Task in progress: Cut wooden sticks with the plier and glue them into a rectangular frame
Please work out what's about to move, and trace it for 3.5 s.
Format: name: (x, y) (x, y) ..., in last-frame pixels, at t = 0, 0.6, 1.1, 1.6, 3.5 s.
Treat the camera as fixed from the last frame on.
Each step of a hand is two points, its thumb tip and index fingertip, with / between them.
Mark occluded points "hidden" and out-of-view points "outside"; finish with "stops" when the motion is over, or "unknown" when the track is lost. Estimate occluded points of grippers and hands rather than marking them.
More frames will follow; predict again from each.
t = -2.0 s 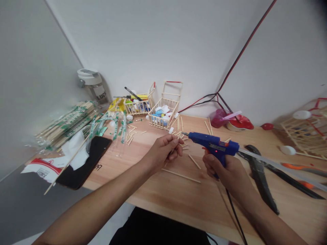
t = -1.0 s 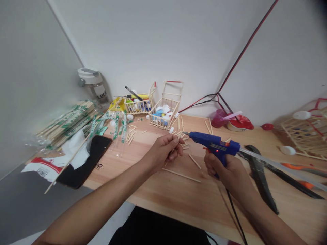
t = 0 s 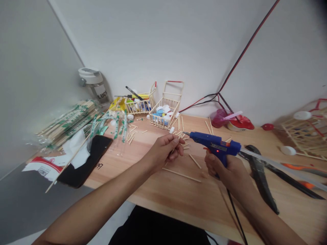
blue hot glue gun: (217, 146) (217, 146) (218, 146) (225, 145) (234, 151)
right hand: (206, 153)/(211, 167) (206, 154)/(209, 165) (205, 153)/(209, 165) (212, 151)/(209, 158) (215, 157)/(216, 165)

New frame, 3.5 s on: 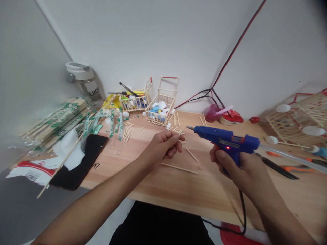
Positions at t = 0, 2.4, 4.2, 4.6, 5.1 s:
blue hot glue gun: (228, 142) (221, 141) outside outside outside
left hand: (181, 135)/(184, 140) (180, 133)/(183, 139) (176, 129)/(179, 133) (178, 131)/(180, 135) (178, 132)/(180, 136)
right hand: (211, 149)/(212, 156) (211, 150)/(216, 161) outside outside/(322, 183) unknown

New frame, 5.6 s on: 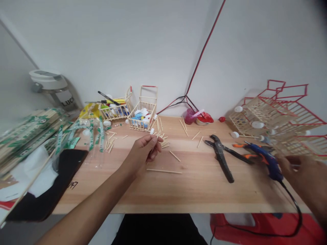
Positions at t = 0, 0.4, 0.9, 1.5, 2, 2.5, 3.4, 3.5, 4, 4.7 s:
short wooden stick: (155, 144) (157, 143) (159, 142) (162, 143) (163, 144) stops
short wooden stick: (175, 156) (174, 155) (180, 142) (175, 142) (174, 143) (174, 143) stops
left hand: (160, 138)/(162, 142) (161, 139)/(162, 144) (163, 141)/(166, 142) (166, 142)/(168, 144) (166, 143)/(169, 145) (166, 144)/(169, 145) (167, 145)/(169, 146) stops
right hand: (272, 155)/(282, 163) (174, 155)/(179, 157) (178, 141)/(179, 142) (173, 140)/(174, 142) (174, 141)/(174, 143) stops

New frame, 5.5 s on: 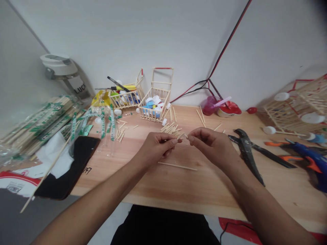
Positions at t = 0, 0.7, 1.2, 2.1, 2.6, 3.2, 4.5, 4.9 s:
short wooden stick: (177, 139) (177, 139) (176, 139) (175, 142) (175, 142) (174, 136) (176, 125) (176, 126)
short wooden stick: (189, 140) (189, 140) (188, 140) (186, 143) (186, 143) (187, 138) (187, 125) (187, 127)
left hand: (181, 141)/(183, 142) (181, 140)/(183, 142) (179, 140)/(182, 141) (176, 144)/(175, 146) (176, 145)/(175, 147) (175, 139)/(175, 141) (178, 126)/(177, 129) (178, 127)/(176, 131)
right hand: (189, 138)/(189, 140) (188, 137)/(189, 140) (189, 133)/(187, 140) (185, 143)/(185, 144) (186, 143)/(185, 145) (187, 138)/(187, 139) (187, 124)/(187, 126) (187, 125)/(185, 127)

